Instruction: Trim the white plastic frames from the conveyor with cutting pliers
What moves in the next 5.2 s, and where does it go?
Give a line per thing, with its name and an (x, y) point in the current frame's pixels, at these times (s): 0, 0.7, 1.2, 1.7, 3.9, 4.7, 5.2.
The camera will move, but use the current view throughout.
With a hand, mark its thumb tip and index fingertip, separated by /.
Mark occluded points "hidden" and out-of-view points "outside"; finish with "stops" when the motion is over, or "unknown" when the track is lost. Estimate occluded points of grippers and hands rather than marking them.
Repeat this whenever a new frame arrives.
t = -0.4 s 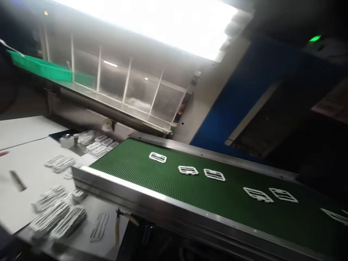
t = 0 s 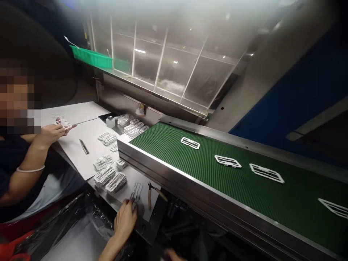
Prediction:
cutting pliers with beige handles: (153, 192) (156, 202) (161, 216) (152, 242) outside outside outside
white plastic frame: (136, 194) (135, 216) (137, 252) outside outside outside outside
left hand: (136, 203)/(135, 198) (137, 207)/(133, 203) outside/(128, 236) outside outside outside outside
right hand: (160, 230)/(160, 223) (157, 207)/(153, 207) (147, 230)/(151, 229) (140, 255)/(146, 255) outside outside outside

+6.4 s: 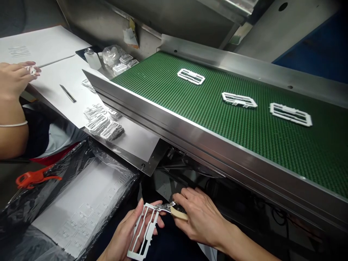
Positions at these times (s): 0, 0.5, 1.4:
cutting pliers with beige handles: (172, 210) (177, 189) (175, 192)
white plastic frame: (143, 232) (143, 221) (145, 210)
left hand: (144, 199)/(161, 204) (140, 190)/(159, 193) (141, 181)/(159, 184)
right hand: (180, 215)/(179, 210) (170, 192)/(177, 201) (170, 193)/(170, 191)

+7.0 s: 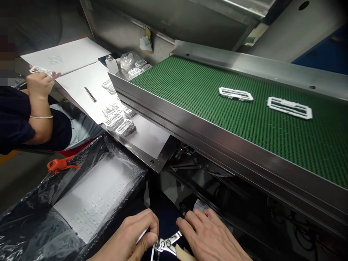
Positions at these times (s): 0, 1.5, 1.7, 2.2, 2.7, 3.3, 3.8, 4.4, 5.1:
cutting pliers with beige handles: (174, 248) (188, 215) (188, 216) (186, 214) (184, 213) (196, 202) (192, 200) (200, 205) (184, 209)
white plastic frame: (142, 236) hidden hidden hidden hidden hidden hidden (156, 208) (159, 204)
white plastic frame: (153, 253) (162, 223) (160, 224) (159, 223) (159, 225) (155, 224) (156, 220) (177, 205) (173, 198)
left hand: (160, 231)/(153, 245) (170, 194)/(176, 205) (170, 196)/(176, 207) (169, 193)/(176, 201) (166, 194)/(175, 203) (158, 191)/(173, 200) (157, 188)/(172, 194) (158, 179)/(169, 179) (158, 175)/(165, 179)
right hand: (190, 254)/(176, 222) (193, 221)/(191, 212) (194, 221)/(193, 216) (192, 220)/(188, 209) (189, 219)/(187, 210) (195, 203)/(198, 204) (185, 202)/(192, 210) (183, 207)/(190, 210) (175, 210)/(175, 207)

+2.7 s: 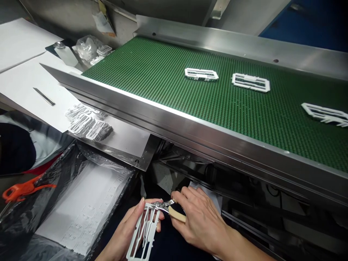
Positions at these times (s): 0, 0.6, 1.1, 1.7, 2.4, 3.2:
cutting pliers with beige handles: (171, 210) (182, 194) (177, 195) (182, 201) (170, 207) (168, 195)
white plastic frame: hidden hidden hidden (140, 215) (143, 209) (147, 204)
white plastic frame: (144, 232) (140, 232) (141, 227) (160, 207) (158, 198) (155, 206)
left hand: (148, 197)/(161, 202) (141, 195)/(158, 199) (140, 192)/(157, 193) (139, 183)/(152, 179) (139, 178)/(146, 181) (148, 178)/(160, 178)
right hand: (176, 214)/(174, 205) (182, 196)/(185, 195) (170, 200)/(178, 205) (166, 208)/(174, 209) (160, 210)/(161, 207) (161, 204)/(161, 201)

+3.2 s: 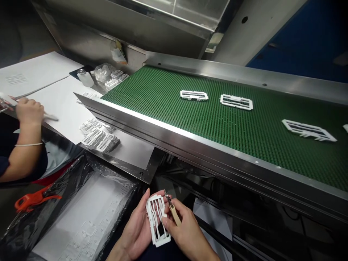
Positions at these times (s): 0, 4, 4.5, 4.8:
cutting pliers with beige handles: (172, 210) hidden hidden outside
white plastic frame: (194, 96) outside outside outside
left hand: (153, 191)/(164, 191) outside outside outside

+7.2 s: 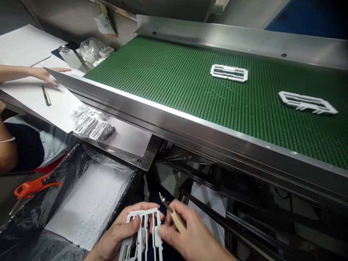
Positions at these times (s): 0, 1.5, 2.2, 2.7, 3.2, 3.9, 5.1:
cutting pliers with beige handles: (172, 213) hidden hidden (154, 206) (151, 222) (176, 239) (198, 216)
white plastic frame: (229, 73) (229, 73) (273, 47) (138, 225) (139, 249) (148, 251) (166, 239)

